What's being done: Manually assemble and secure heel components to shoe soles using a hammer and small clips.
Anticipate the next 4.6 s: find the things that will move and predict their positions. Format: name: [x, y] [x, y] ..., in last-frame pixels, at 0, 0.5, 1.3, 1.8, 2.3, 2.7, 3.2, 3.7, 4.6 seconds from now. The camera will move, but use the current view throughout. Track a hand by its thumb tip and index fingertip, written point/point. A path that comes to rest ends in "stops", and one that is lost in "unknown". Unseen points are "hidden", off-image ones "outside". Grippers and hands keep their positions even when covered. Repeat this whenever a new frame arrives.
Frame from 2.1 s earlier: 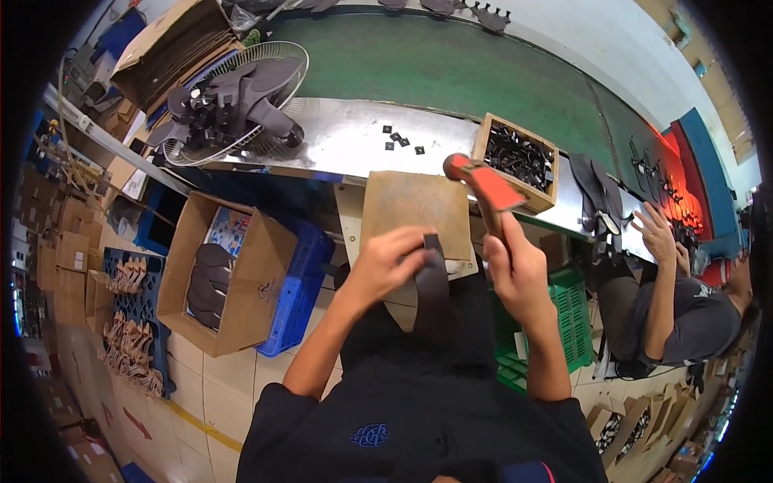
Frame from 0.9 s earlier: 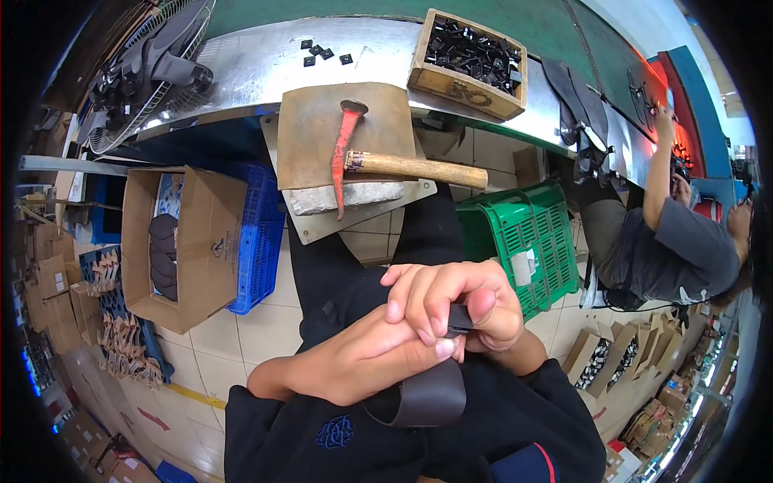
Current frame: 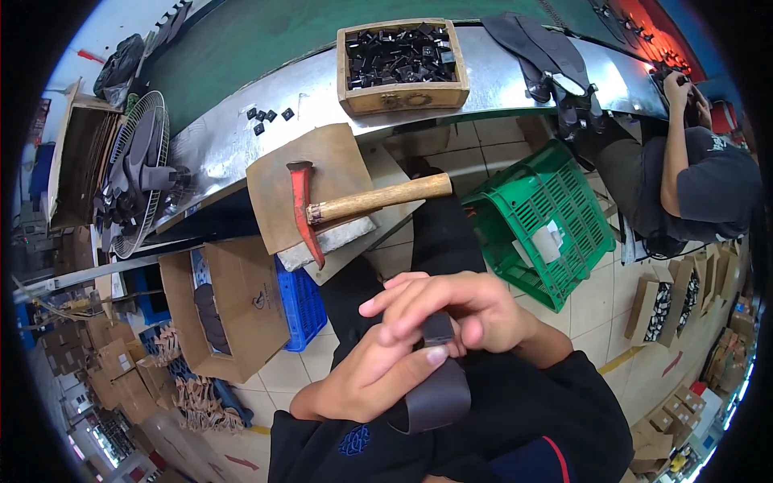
red-headed hammer with wooden handle: [342, 206] [342, 206] [342, 206] [342, 206] [335, 210] [517, 248] [525, 211] [520, 144] [338, 127]
dark heeled shoe sole: [435, 392] [411, 383] [143, 193] hidden hidden hidden hidden hidden hidden
dark heeled shoe sole: hidden hidden [568, 60] [483, 119] [268, 309] [319, 245] [316, 247] [316, 247] [316, 232]
small black heel tip: hidden hidden hidden hidden hidden hidden hidden [383, 62] [304, 181]
left hand: [438, 356]/[456, 346] [400, 336]/[417, 329] [100, 193]/[106, 177] [178, 121]/[132, 85] [218, 248]/[200, 203] [295, 132]/[269, 119] [376, 73]/[379, 69] [377, 72]/[377, 64] [303, 176]/[266, 158]
right hand: [466, 346]/[396, 330] [406, 331]/[370, 312] [583, 102]/[600, 96] [576, 20]/[574, 9] [355, 235]/[360, 166] [504, 254]/[518, 260] [501, 212]/[507, 231] [473, 148]/[464, 134] [305, 185]/[305, 154]

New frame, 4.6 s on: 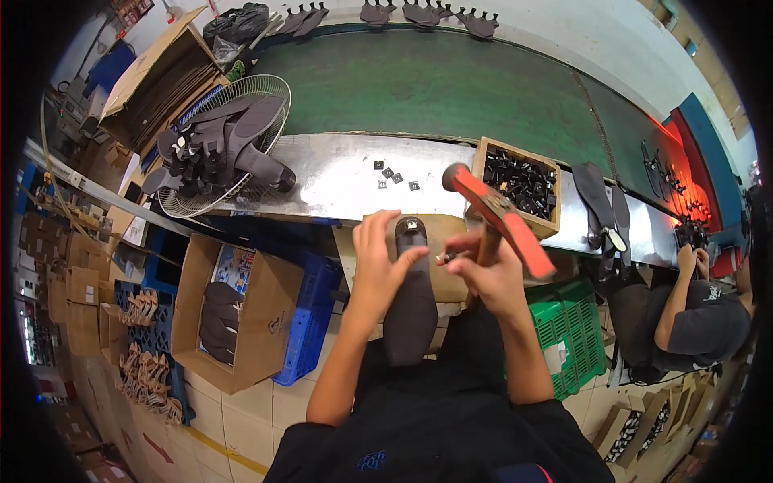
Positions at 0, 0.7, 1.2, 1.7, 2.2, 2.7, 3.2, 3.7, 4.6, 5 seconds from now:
red-headed hammer with wooden handle: [493, 232] [426, 222] [433, 220] [425, 226] [454, 211] [439, 253] [431, 254] [470, 246] [448, 277] [448, 277]
dark heeled shoe sole: [411, 296] [427, 313] [429, 317] [429, 315] [426, 319] [425, 317] [425, 317] [430, 324] [464, 468] [467, 466]
small black heel tip: [444, 257] [409, 246] [411, 244] [405, 246] [416, 241] [418, 253] [419, 267] [421, 282] [484, 415] [499, 412]
left hand: [427, 248]/[400, 217] [412, 254]/[411, 236] [416, 253]/[414, 236] [416, 251]/[413, 237] [422, 251]/[417, 238] [417, 250]/[417, 235] [422, 266]/[372, 200] [422, 297]/[423, 285] [483, 434]/[495, 444] [492, 426]/[506, 437]
right hand: [448, 262]/[450, 236] [427, 238]/[435, 229] [431, 235]/[440, 228] [427, 243]/[429, 229] [445, 252]/[448, 224] [445, 297]/[445, 249] [451, 287]/[441, 248] [475, 275]/[471, 233] [513, 411]/[465, 423] [532, 404]/[484, 420]

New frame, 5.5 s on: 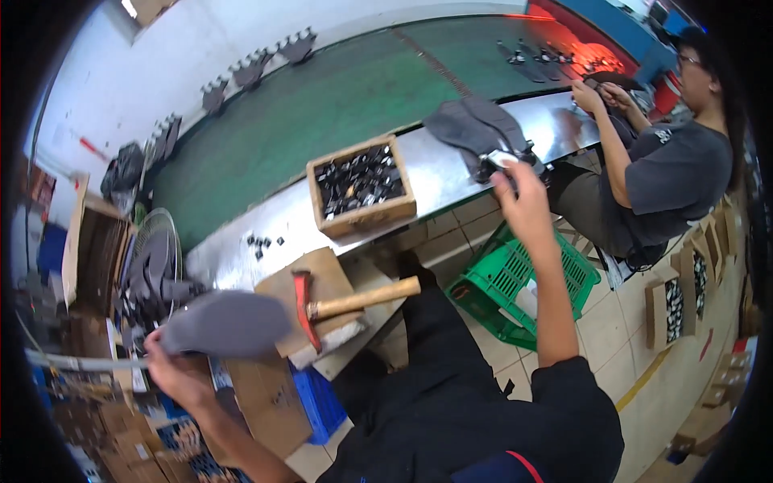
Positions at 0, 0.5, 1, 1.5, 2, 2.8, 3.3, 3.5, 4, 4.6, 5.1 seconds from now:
red-headed hammer with wooden handle: [338, 305] [338, 305] [338, 305] [338, 305] [327, 303] [500, 256] [474, 220] [378, 239] [282, 237] [279, 294] [277, 295]
dark heeled shoe sole: [473, 135] [279, 329] [533, 296] [537, 284] [533, 281] [533, 281] [533, 281] [533, 281] [533, 281] [533, 281] hidden
dark heeled shoe sole: hidden hidden [480, 138] [460, 131] [139, 330] [323, 346] [323, 346] [323, 346] [337, 327] [354, 340] [347, 334]
small black heel tip: hidden hidden hidden hidden hidden hidden [367, 233] [333, 295] [289, 270] [291, 280] [294, 288]
left hand: [147, 346]/[158, 334] [214, 321]/[228, 298] [513, 193]/[502, 154] [524, 129]/[517, 126] [116, 190]/[104, 170] [387, 179]/[390, 169] [354, 237]/[349, 225] [327, 297]/[317, 284] [297, 280]/[287, 268] [301, 298]/[291, 290] [300, 295]/[295, 282]
right hand: [495, 181]/[503, 167] [357, 327]/[338, 283] [540, 275]/[535, 273] [532, 286]/[539, 277] [358, 311]/[362, 281] [473, 273]/[486, 293] [428, 259]/[418, 233] [343, 299]/[335, 278] [292, 276]/[293, 266] [295, 298]/[287, 286] [318, 328]/[291, 290]

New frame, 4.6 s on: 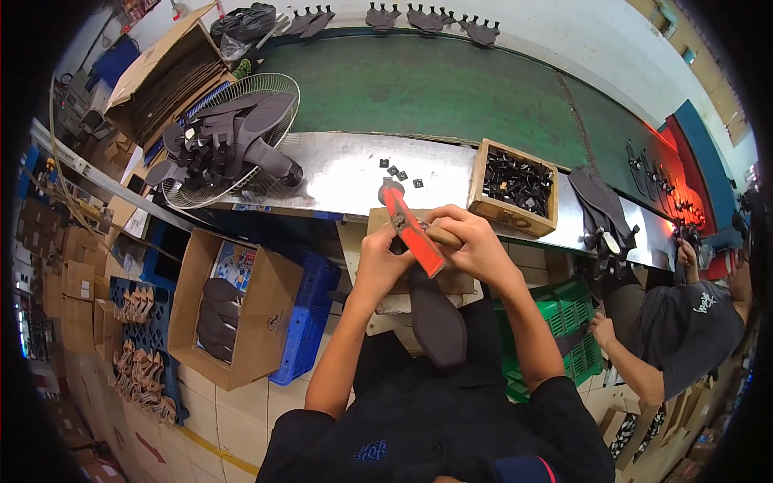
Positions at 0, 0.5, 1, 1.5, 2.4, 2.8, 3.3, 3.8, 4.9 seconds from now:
red-headed hammer with wooden handle: [419, 232] [455, 234] [455, 237] [456, 236] [431, 281] [431, 281] [431, 281] [431, 281] [489, 309]
dark heeled shoe sole: [434, 312] [432, 304] [435, 301] [440, 357] [470, 449] [445, 394] [344, 175] [229, 118] hidden
dark heeled shoe sole: hidden hidden hidden hidden hidden hidden hidden [623, 208] [429, 294]
small black heel tip: [424, 226] [420, 234] [429, 266] [440, 305] [496, 387] hidden hidden hidden hidden
left hand: [420, 247]/[413, 233] [423, 244]/[424, 230] [428, 257]/[398, 198] [441, 322]/[447, 309] [488, 408]/[494, 410] [489, 350]/[490, 358] [289, 135]/[299, 143] [221, 124]/[186, 119] [404, 228]/[397, 209]
right hand: [430, 245]/[430, 230] [465, 287]/[473, 240] [466, 294]/[470, 256] [476, 283]/[467, 243] [521, 385]/[473, 388] [497, 345]/[483, 327] [600, 273]/[608, 274] [651, 252]/[657, 240] [500, 340]/[505, 348]

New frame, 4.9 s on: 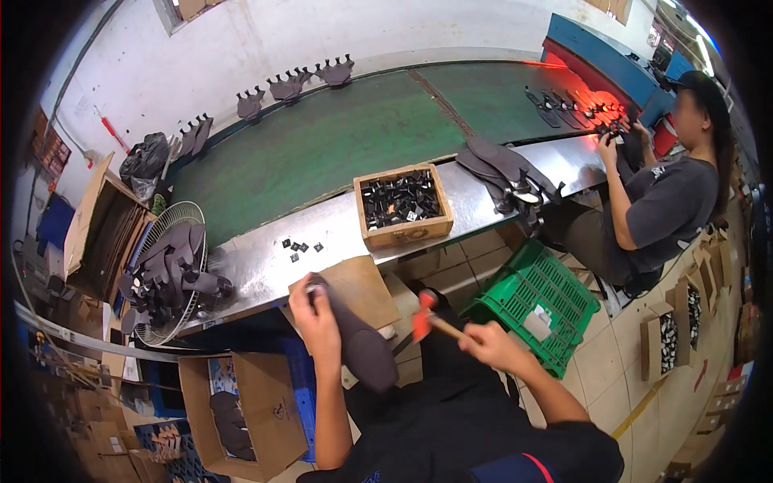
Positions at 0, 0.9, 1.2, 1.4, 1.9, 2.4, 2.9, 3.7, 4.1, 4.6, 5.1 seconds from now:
red-headed hammer with wooden handle: [435, 321] [499, 275] [497, 261] [509, 246] [413, 251] [329, 267] [318, 281] [338, 275] [363, 265] [352, 326] [352, 326]
dark heeled shoe sole: [356, 338] [369, 346] [369, 346] [369, 346] [369, 346] [379, 348] [379, 347] [380, 340] [392, 350] [432, 447] [462, 458]
small black heel tip: hidden hidden hidden hidden [381, 289] [335, 285] [337, 284] [339, 282] [359, 314] [385, 398] [427, 392]
left hand: [317, 293]/[307, 280] [396, 193]/[397, 191] [405, 188]/[401, 187] [405, 197]/[399, 197] [373, 307]/[351, 291] [343, 296]/[331, 286] [344, 294]/[337, 282] [354, 302]/[293, 261] [360, 329]/[359, 314] [389, 414]/[419, 421] [433, 414]/[453, 424]
right hand: [457, 343]/[470, 347] [487, 297]/[483, 301] [479, 284]/[472, 284] [484, 271]/[478, 256] [386, 297]/[382, 280] [346, 287]/[346, 278] [342, 290]/[337, 278] [385, 309]/[362, 278] [399, 301]/[375, 267] [389, 407]/[367, 396] [433, 402]/[405, 387]

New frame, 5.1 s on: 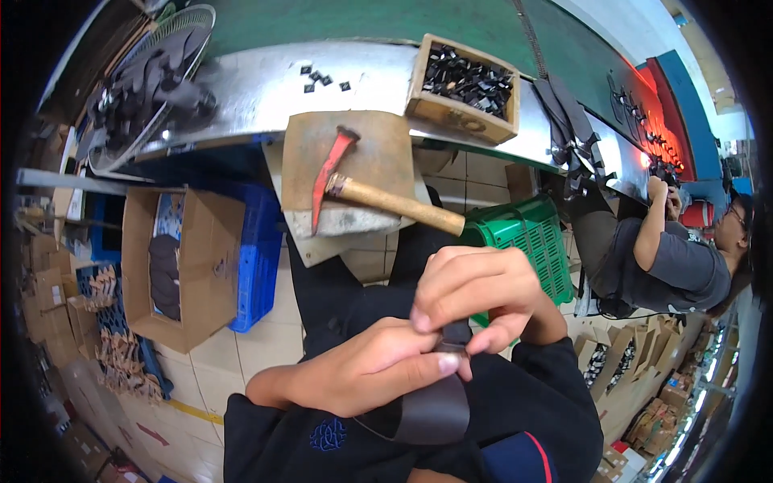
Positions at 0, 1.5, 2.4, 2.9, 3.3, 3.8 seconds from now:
red-headed hammer with wooden handle: [365, 194] [365, 194] [562, 270] [579, 221] [568, 156] [579, 161]
dark heeled shoe sole: [429, 408] [526, 265] stops
dark heeled shoe sole: hidden [587, 115] [359, 199] [356, 207] stops
left hand: [457, 368]/[462, 381] [581, 85]/[588, 74] [361, 111]/[368, 87] [418, 98]/[418, 92] [445, 93]/[438, 93] [440, 84]/[442, 81]
right hand: [467, 353]/[429, 315] [543, 142]/[553, 131] [522, 267]/[524, 278] [529, 218]/[528, 236] [512, 159]/[510, 149] [517, 158]/[507, 145]

